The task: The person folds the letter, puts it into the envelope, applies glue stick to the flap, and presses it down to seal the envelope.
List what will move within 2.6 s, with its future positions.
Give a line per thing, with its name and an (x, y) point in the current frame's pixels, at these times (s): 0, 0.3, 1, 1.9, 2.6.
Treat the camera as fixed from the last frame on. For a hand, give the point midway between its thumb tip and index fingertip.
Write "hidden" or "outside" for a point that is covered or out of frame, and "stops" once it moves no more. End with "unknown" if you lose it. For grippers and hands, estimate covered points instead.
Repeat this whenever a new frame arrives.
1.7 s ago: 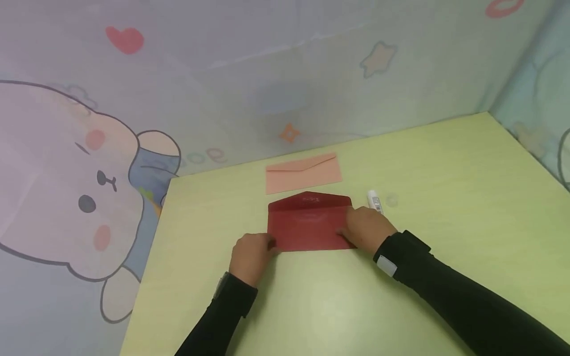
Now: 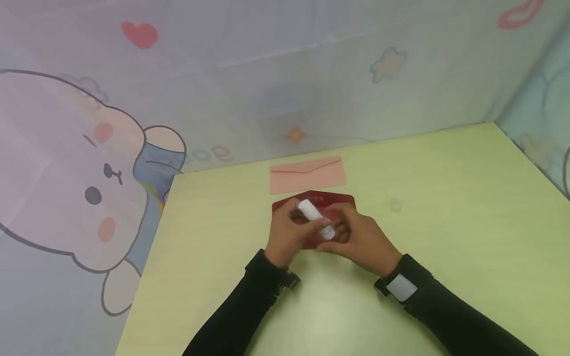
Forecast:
white glue stick: hidden (317, 217) (320, 218) (330, 195) (308, 202)

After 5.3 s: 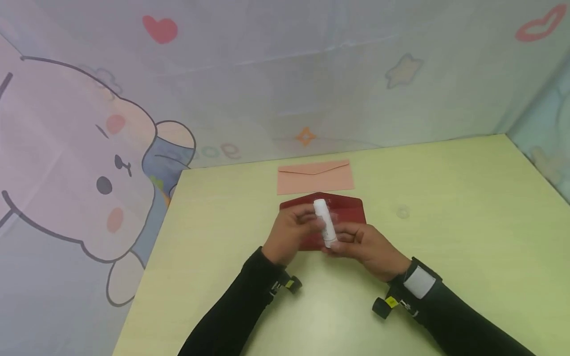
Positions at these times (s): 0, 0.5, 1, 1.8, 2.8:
white glue stick: (325, 222) (327, 222) (323, 222) (327, 217) (388, 214)
left hand: (332, 215) (330, 215) (330, 216) (331, 213) (296, 203)
right hand: (331, 236) (334, 235) (340, 236) (337, 234) (396, 226)

